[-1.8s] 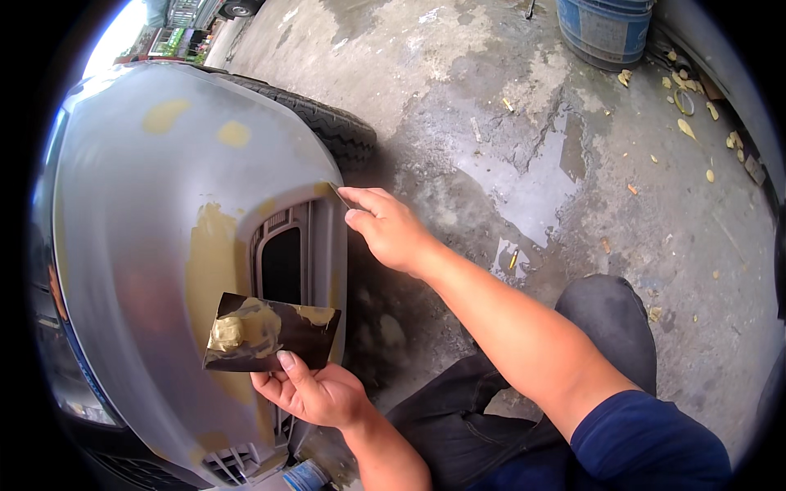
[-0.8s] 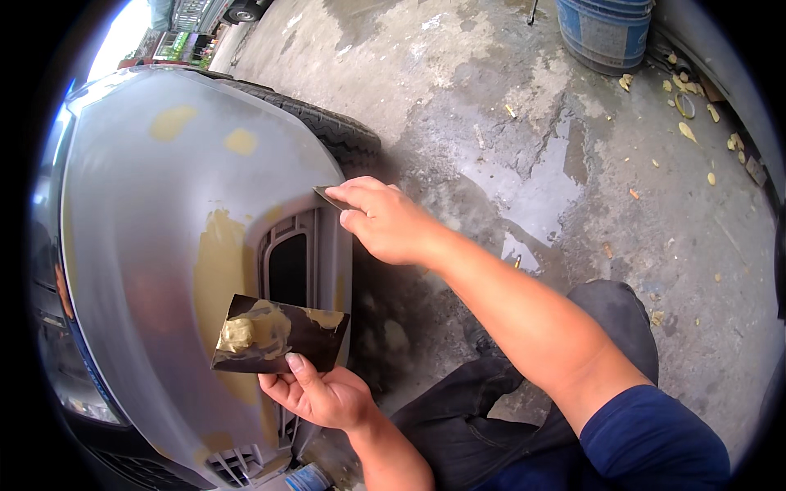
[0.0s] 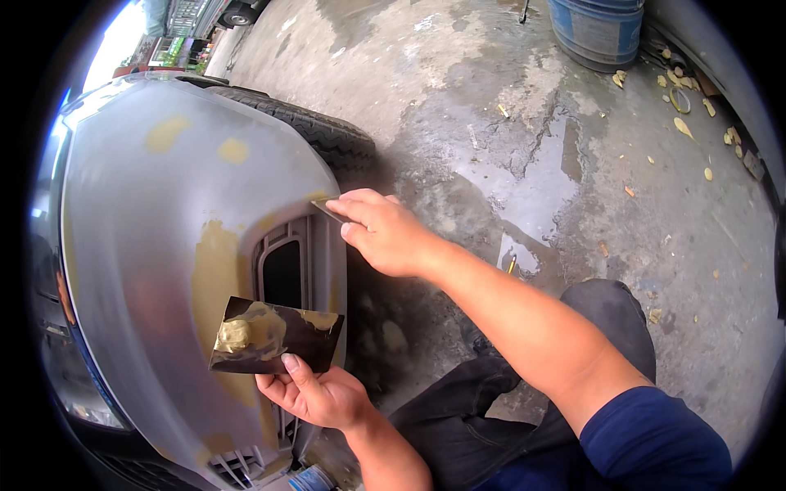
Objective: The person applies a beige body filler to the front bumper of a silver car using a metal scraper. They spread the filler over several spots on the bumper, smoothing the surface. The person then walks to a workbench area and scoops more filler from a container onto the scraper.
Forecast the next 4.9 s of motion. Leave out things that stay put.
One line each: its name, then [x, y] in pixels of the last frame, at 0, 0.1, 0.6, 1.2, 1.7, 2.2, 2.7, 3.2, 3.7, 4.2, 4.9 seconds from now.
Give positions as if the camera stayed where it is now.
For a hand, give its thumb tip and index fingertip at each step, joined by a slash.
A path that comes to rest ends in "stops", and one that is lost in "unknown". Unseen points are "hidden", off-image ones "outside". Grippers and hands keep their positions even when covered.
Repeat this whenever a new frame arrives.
large metal scraper with beige filler: [276, 336] [278, 336] [280, 336] [294, 326] [283, 341] stops
small metal scraper: [332, 214] [331, 205] [345, 207] [370, 302] [325, 198] [323, 216] [328, 229] [354, 199] [343, 201] [345, 238] [343, 225]
left hand: [287, 358]/[263, 347] [287, 359]/[262, 348] [289, 361]/[263, 348] [297, 352]/[274, 330] [295, 366]/[269, 352] stops
right hand: [349, 228]/[333, 206] [347, 222]/[332, 199] [355, 220]/[343, 199] [388, 318]/[363, 295] [334, 211]/[325, 189] [325, 235]/[326, 207] [336, 249]/[335, 220] [363, 211]/[345, 192] [357, 215]/[340, 196] [354, 252]/[347, 228] [351, 247]/[340, 221]

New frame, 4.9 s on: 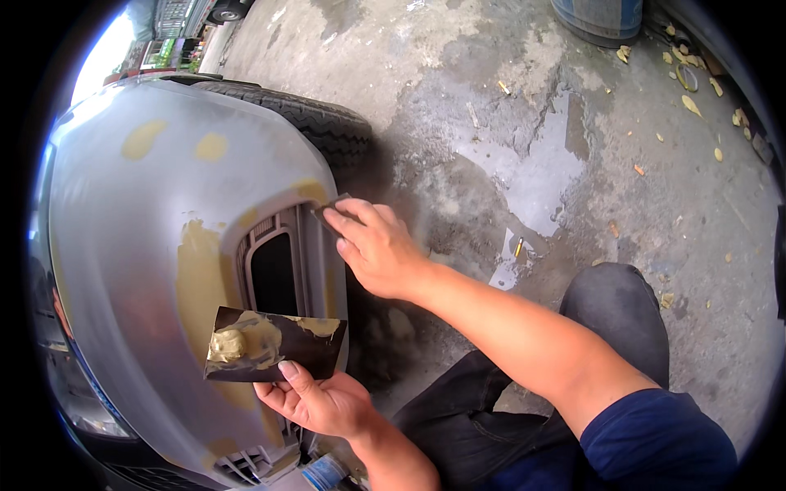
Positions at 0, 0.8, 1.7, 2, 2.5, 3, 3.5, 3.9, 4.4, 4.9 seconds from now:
large metal scraper with beige filler: [275, 345] [277, 338] [259, 338] [255, 342] [256, 343] stops
small metal scraper: [335, 217] [346, 223] [357, 242] [290, 223] [274, 223] [285, 232] [290, 215] [292, 215] [289, 228] [265, 230]
right hand: [344, 240]/[332, 213] [361, 237]/[345, 216] [375, 274]/[350, 248] [304, 251]/[280, 217] [293, 256]/[266, 223] [301, 260]/[277, 227] [302, 249]/[281, 214] [304, 243]/[285, 210] [306, 256]/[285, 223] [284, 262]/[258, 230]

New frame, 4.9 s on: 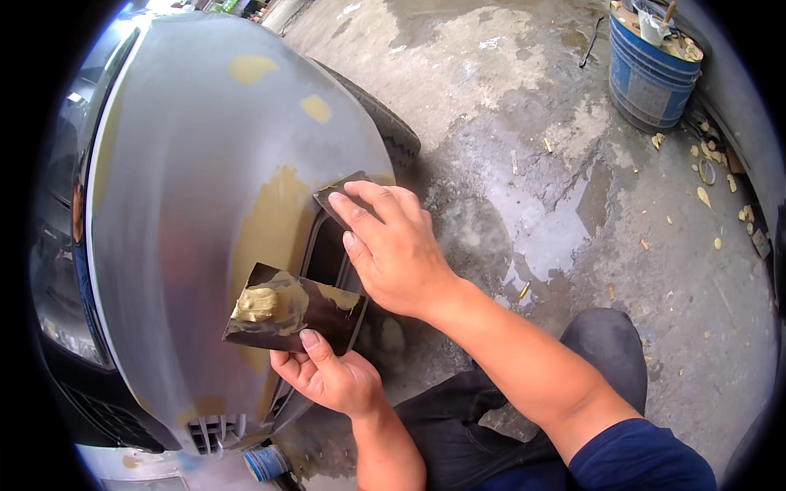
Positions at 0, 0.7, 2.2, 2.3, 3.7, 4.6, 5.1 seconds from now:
large metal scraper with beige filler: [295, 311] [290, 316] [286, 325] [286, 323] [301, 309] [257, 239] [222, 208]
small metal scraper: [348, 203] [343, 205] [342, 212] [342, 215] [387, 229] [368, 208] [358, 198]
left hand: [306, 336]/[281, 323] [297, 342]/[276, 329] [292, 346]/[271, 332] [292, 346]/[272, 332] [307, 334]/[283, 315] [243, 285]/[238, 251] [204, 268]/[207, 231]
right hand: [356, 237]/[341, 200] [352, 243]/[334, 207] [353, 244]/[340, 207] [352, 249]/[337, 213] [398, 261]/[380, 226] [354, 306]/[328, 237] [335, 280]/[332, 216]

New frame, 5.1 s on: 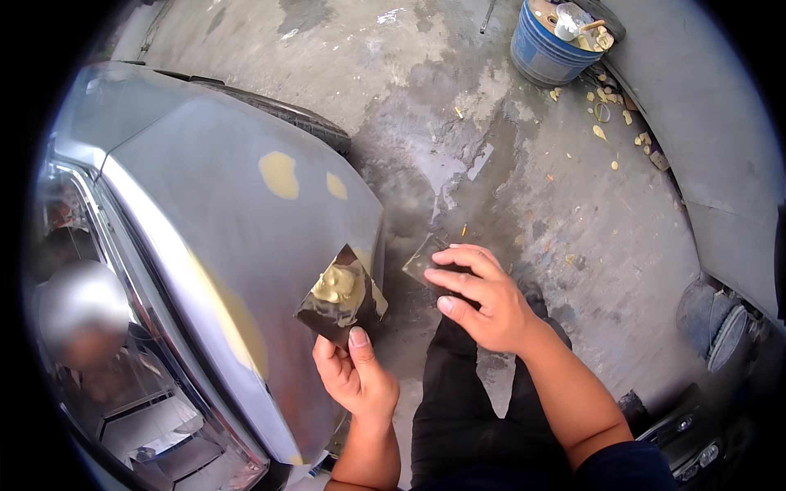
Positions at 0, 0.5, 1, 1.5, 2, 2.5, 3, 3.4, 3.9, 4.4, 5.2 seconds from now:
large metal scraper with beige filler: [343, 297] [430, 365] [444, 368] [440, 368] [436, 368] [436, 366] [434, 368] [437, 367] [438, 365] [435, 366] [432, 366]
small metal scraper: [438, 266] [395, 237] [390, 238] stops
left hand: [364, 337]/[340, 316] [426, 380]/[419, 367] [441, 381]/[435, 371] unknown
right hand: [447, 305]/[432, 280] [409, 265]/[391, 245] [404, 267]/[386, 247] [400, 261]/[382, 241] [402, 265]/[384, 247] [400, 246]/[384, 231] [399, 247]/[383, 233] [400, 255]/[385, 238] stops

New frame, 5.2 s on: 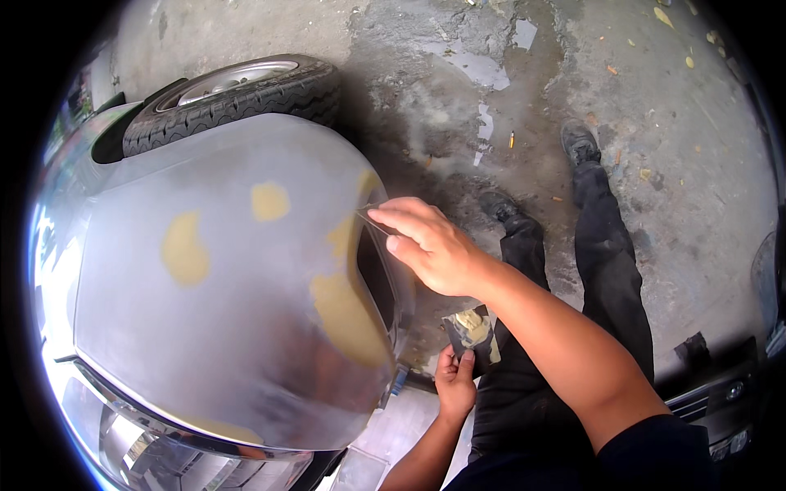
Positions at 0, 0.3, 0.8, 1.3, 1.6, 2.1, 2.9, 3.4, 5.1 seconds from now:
large metal scraper with beige filler: [473, 336] [466, 335] [397, 332] [345, 381] [345, 380] [344, 383] [320, 457] outside hidden
small metal scraper: [378, 221] [399, 250] [479, 256] [385, 247] [371, 266] [387, 232] [478, 374] outside [280, 428]
left hand: [468, 354]/[464, 341] [463, 350]/[455, 338] [404, 358]/[378, 340] [353, 405]/[323, 386] [352, 406]/[321, 386] [353, 409]/[323, 389] [349, 487]/[312, 464] outside unknown
right hand: [392, 247]/[374, 221] [429, 285]/[402, 255] [483, 284]/[465, 254] [396, 272]/[382, 238] [389, 289]/[369, 261] [395, 261]/[380, 232] [508, 419]/[471, 396] outside [316, 435]/[275, 420]

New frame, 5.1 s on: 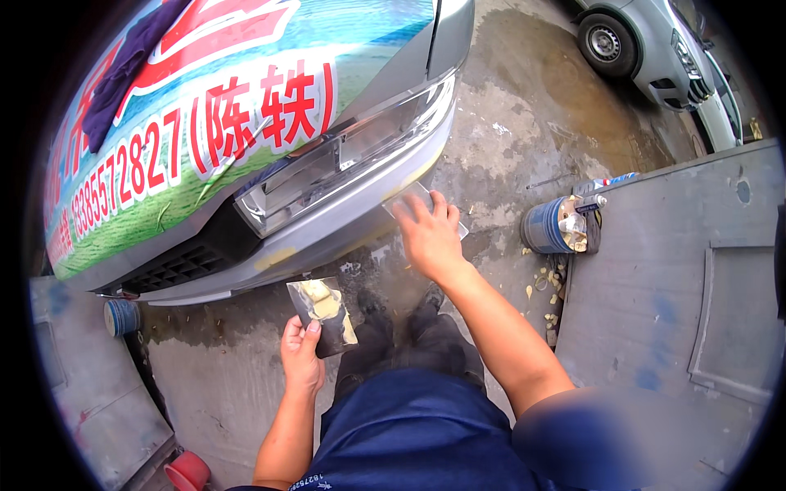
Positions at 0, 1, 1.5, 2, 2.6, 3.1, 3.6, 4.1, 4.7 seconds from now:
large metal scraper with beige filler: hidden [334, 310] [333, 306] [341, 299] [354, 296] [367, 283] [371, 254] [346, 284] [323, 282]
small metal scraper: [421, 211] [433, 192] [449, 186] [460, 179] [470, 157] [472, 168] [449, 230] [457, 155] [421, 200]
right hand: [410, 230]/[399, 204] [423, 213]/[409, 187] [441, 201]/[423, 180] [455, 195]/[436, 177] [466, 173]/[445, 156] [467, 187]/[452, 169] [452, 251]/[441, 227] [445, 177]/[440, 153] [401, 216]/[407, 188]

